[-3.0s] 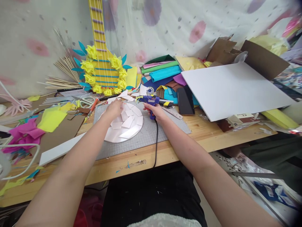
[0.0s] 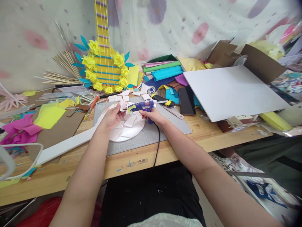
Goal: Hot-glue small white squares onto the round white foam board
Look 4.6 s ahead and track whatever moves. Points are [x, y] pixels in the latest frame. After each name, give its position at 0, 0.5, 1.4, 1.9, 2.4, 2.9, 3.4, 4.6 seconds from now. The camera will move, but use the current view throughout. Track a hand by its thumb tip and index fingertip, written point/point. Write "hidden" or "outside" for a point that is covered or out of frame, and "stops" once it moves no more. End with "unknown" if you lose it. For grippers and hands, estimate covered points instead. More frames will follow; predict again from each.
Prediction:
blue hot glue gun: [144, 106] [147, 104] [145, 106] [147, 104] [154, 99] stops
small white foam square: [123, 105] [125, 108] [123, 106] [124, 109] [111, 100] [115, 109] stops
left hand: [121, 102]/[124, 105] [125, 105]/[127, 108] [122, 104]/[124, 105] [125, 106]/[125, 109] [113, 102]/[112, 101] [117, 114]/[118, 109] [118, 115]/[118, 109] [117, 113]/[111, 112]
right hand: [138, 112]/[142, 115] [140, 107]/[145, 112] [138, 113]/[145, 116] [140, 109]/[146, 114] [147, 100]/[148, 105] stops

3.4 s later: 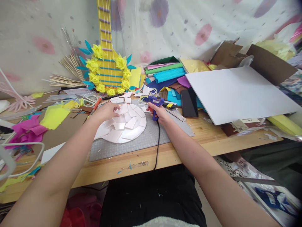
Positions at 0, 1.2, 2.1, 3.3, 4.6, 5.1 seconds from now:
blue hot glue gun: [155, 102] [155, 102] [155, 102] [155, 102] [163, 99] [164, 99]
small white foam square: hidden hidden hidden hidden [145, 109] [148, 100]
left hand: [120, 117]/[120, 111] [119, 115]/[113, 114] [117, 113]/[113, 110] [108, 127]/[113, 113] [142, 109]/[140, 102] [147, 107]/[146, 102]
right hand: [148, 102]/[149, 107] [147, 103]/[149, 108] [147, 103]/[149, 108] [147, 103]/[149, 108] [157, 97]/[159, 102] [158, 96]/[159, 102]

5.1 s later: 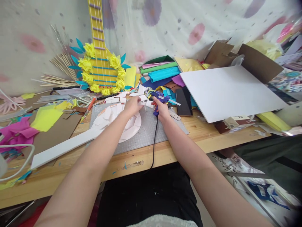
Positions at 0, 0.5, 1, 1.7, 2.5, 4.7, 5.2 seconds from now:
blue hot glue gun: [159, 98] [147, 101] [146, 103] [147, 103] [147, 104] [152, 101] [151, 101]
small white foam square: [143, 100] [127, 104] [127, 108] [124, 104] [123, 103] [101, 112] [102, 112]
left hand: [142, 107]/[141, 102] [125, 100]/[127, 102] [125, 103]/[127, 105] [121, 102]/[124, 105] [123, 103]/[122, 105] [106, 112]/[100, 110] [106, 112]/[99, 111]
right hand: [152, 96]/[154, 101] [141, 106]/[144, 109] [140, 108]/[144, 111] [140, 107]/[145, 111] [139, 109]/[145, 113] [144, 101]/[146, 105] [144, 101]/[146, 105]

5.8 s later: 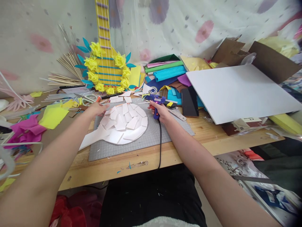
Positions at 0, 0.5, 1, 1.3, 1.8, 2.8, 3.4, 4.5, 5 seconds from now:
blue hot glue gun: [157, 101] [152, 103] [161, 99] [161, 98] [162, 98] [149, 104] [149, 104] [150, 103] [149, 105]
small white foam square: [128, 100] [128, 100] [128, 100] [128, 100] [127, 100] [126, 102] [125, 102] [128, 107] [127, 104]
left hand: [110, 106]/[105, 108] [113, 104]/[108, 107] [116, 102]/[112, 101] [131, 98]/[127, 96] unknown
right hand: [149, 100]/[151, 104] [144, 103]/[146, 107] [155, 97]/[156, 102] [156, 96]/[157, 102] [155, 96]/[156, 101] [142, 109]/[144, 112] [142, 108]/[147, 113] [143, 108]/[148, 111] [142, 111]/[144, 114]

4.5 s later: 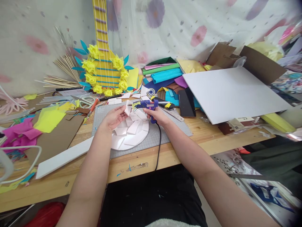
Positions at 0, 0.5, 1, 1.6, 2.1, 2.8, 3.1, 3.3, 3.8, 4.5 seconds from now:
blue hot glue gun: [149, 105] [147, 107] [149, 103] [148, 105] [156, 102] stops
small white foam square: [128, 109] [127, 106] [128, 109] [126, 107] [125, 105] [126, 116] [126, 117] [124, 115] stops
left hand: [127, 107]/[128, 106] [125, 106]/[126, 105] [126, 108]/[128, 107] [124, 106]/[126, 106] [124, 112]/[123, 102] [121, 121]/[128, 111] [121, 121]/[128, 113] [124, 117]/[128, 110] [122, 121]/[125, 111] [118, 120]/[125, 114]
right hand: [142, 109]/[147, 113] [141, 113]/[143, 116] [143, 108]/[148, 112] [141, 110]/[147, 115] [148, 101]/[150, 106] stops

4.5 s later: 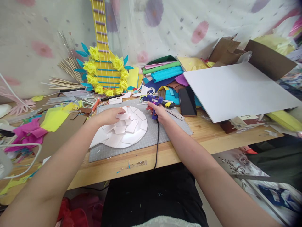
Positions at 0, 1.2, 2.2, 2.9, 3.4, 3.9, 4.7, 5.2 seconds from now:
blue hot glue gun: [154, 101] [153, 102] [156, 101] [160, 97] [167, 97] [161, 98] [145, 106] [146, 105]
small white foam square: hidden hidden hidden [145, 98] [147, 97] [130, 101] [124, 105] [127, 109]
left hand: [118, 120]/[125, 113] [125, 116]/[129, 116] [117, 109]/[119, 106] [137, 101]/[134, 101] [145, 98]/[146, 95] [129, 93]/[134, 96] [123, 99]/[126, 101] [126, 103]/[128, 104]
right hand: [146, 101]/[149, 105] [145, 102]/[148, 107] [147, 99]/[149, 105] [157, 94]/[157, 101] [161, 94]/[161, 100] [156, 96]/[156, 101] [139, 110]/[143, 114] [140, 109]/[144, 113]

